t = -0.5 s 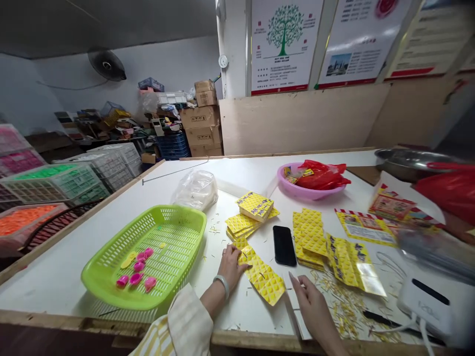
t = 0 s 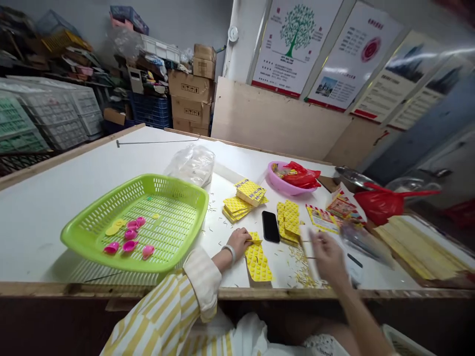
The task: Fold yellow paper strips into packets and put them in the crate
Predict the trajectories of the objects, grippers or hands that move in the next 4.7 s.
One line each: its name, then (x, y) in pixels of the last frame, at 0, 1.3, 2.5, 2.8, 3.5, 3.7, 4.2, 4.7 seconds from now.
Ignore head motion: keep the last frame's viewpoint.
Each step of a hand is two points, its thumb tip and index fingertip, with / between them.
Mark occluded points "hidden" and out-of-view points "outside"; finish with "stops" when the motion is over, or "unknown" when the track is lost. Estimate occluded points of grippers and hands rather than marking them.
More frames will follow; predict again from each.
yellow patterned paper strip: (257, 259) (255, 265) (248, 252) (250, 245) (256, 243) (256, 241) (259, 242) (261, 244)
left hand: (251, 240)/(253, 241) (255, 243)/(254, 241) (256, 250)/(255, 254) (256, 252)/(255, 256) (252, 256)/(253, 259) (252, 256)/(253, 259) (255, 246)/(256, 245) (251, 243)/(253, 242)

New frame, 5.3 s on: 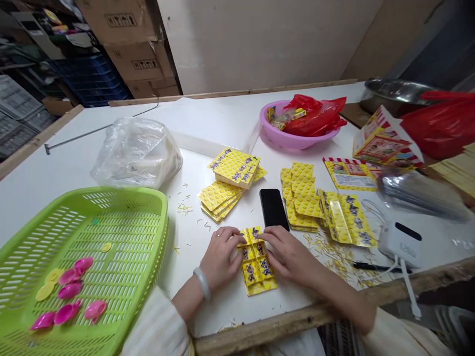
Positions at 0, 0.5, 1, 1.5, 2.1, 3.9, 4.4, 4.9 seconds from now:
yellow patterned paper strip: (256, 261) (250, 251) (250, 250) (251, 253) (250, 252) outside hidden hidden
small slotted card insert: (255, 257) (252, 251) (252, 248) (252, 250) (251, 248) outside hidden hidden
yellow patterned paper strip: hidden hidden hidden hidden hidden (323, 193) (323, 193) (316, 201)
left hand: (243, 250)/(248, 247) (247, 257)/(252, 251) (249, 258)/(252, 253) (248, 257)/(251, 250) (246, 254)/(251, 249) unknown
right hand: (267, 250)/(254, 241) (261, 255)/(255, 251) (261, 257)/(259, 261) (261, 256)/(253, 250) (260, 254)/(249, 242) outside unknown

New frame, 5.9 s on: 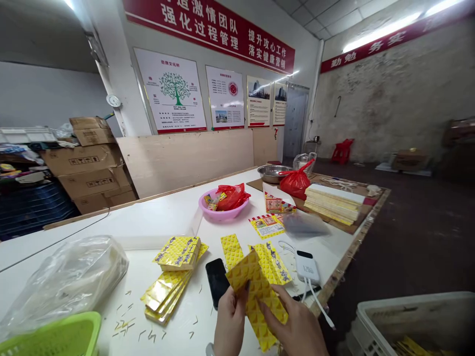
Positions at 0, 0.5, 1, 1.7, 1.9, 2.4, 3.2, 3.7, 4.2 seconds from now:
yellow patterned paper strip: (257, 297) (253, 289) (260, 303) (268, 317) (270, 326) (276, 350) (203, 324) hidden hidden
yellow printed card sheet: (272, 263) (272, 263) (272, 263) (272, 263) (272, 263) (272, 263) (272, 263) (263, 264) (280, 249)
left hand: (248, 286)/(253, 280) (252, 288)/(254, 283) (257, 293)/(260, 304) (254, 287)/(252, 307) (258, 292)/(254, 313) (268, 318)/(276, 334) (196, 323)/(178, 305) unknown
right hand: (265, 299)/(267, 286) (278, 284)/(267, 298) (283, 293)/(280, 299) (268, 299)/(269, 300) (268, 300)/(272, 304) (278, 329)/(265, 336) (270, 267)/(277, 256) (280, 260)/(276, 262) (292, 249)/(288, 254)

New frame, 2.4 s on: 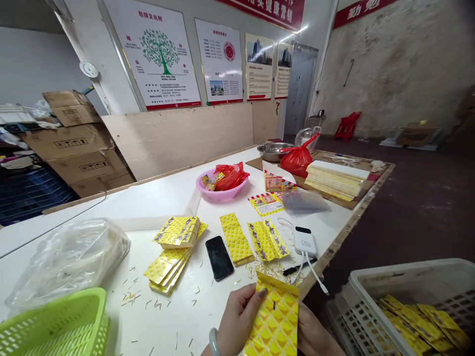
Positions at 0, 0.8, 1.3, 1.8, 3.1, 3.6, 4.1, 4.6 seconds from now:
yellow patterned paper strip: (273, 318) (204, 297) hidden hidden (200, 322) stops
yellow printed card sheet: (267, 240) (267, 240) (262, 241) (278, 226) (273, 224) stops
small slotted card insert: hidden hidden hidden hidden (229, 272) (221, 291) (238, 310) (234, 306)
left hand: (266, 291)/(273, 304) (196, 295)/(180, 280) unknown
right hand: (276, 301)/(263, 305) (268, 243)/(275, 233) (279, 237)/(275, 238) (292, 226)/(287, 231) (225, 291)/(224, 274) (227, 301)/(222, 298) (237, 312)/(240, 302) (233, 301)/(244, 308)

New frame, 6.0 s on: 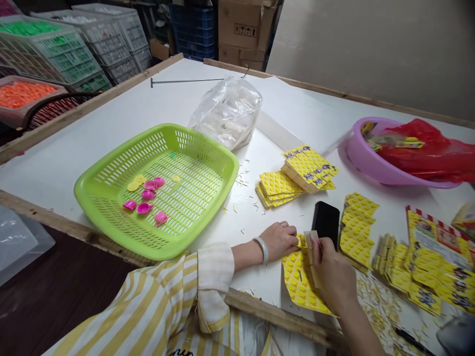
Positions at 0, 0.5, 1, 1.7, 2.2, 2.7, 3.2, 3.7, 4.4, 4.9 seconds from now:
yellow patterned paper strip: (301, 276) (305, 284) (301, 282) (296, 268) (296, 264) (299, 261) (298, 260) (296, 261) stops
small slotted card insert: (313, 253) (308, 256) (306, 257) (303, 247) (303, 248) (301, 265) (300, 264) (299, 264) (300, 259) (304, 269)
left hand: (301, 250)/(293, 247) (300, 250)/(295, 247) (295, 253)/(293, 245) (298, 264)/(291, 262) (298, 263)/(295, 261) (298, 263)/(295, 260) (294, 265)/(302, 247) (294, 263)/(304, 247) (295, 261)/(304, 246) (291, 260)/(295, 258)
right hand: (311, 242)/(317, 251) (304, 241)/(309, 249) (300, 241)/(306, 248) (302, 240)/(307, 245) (302, 251)/(310, 239) (305, 274)/(309, 272) (304, 272)/(306, 266) (304, 267)/(300, 255) (304, 268)/(298, 250) (304, 277)/(304, 268)

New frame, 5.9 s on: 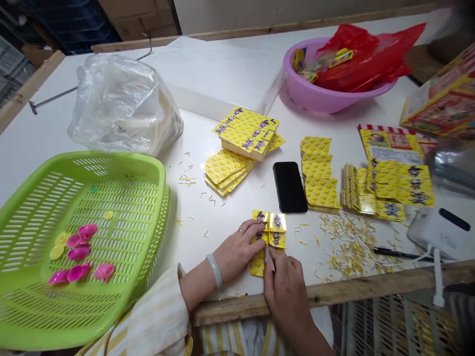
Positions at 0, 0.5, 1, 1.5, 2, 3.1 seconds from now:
left hand: (262, 246)/(264, 246) (255, 252)/(273, 240) (256, 249)/(268, 240) (258, 251)/(267, 240) (260, 252)/(266, 243) (258, 246)/(267, 245)
right hand: (270, 260)/(264, 253) (265, 270)/(268, 252) (279, 255)/(270, 243) (277, 251)/(267, 243) (276, 253)/(266, 246) (278, 248)/(270, 251)

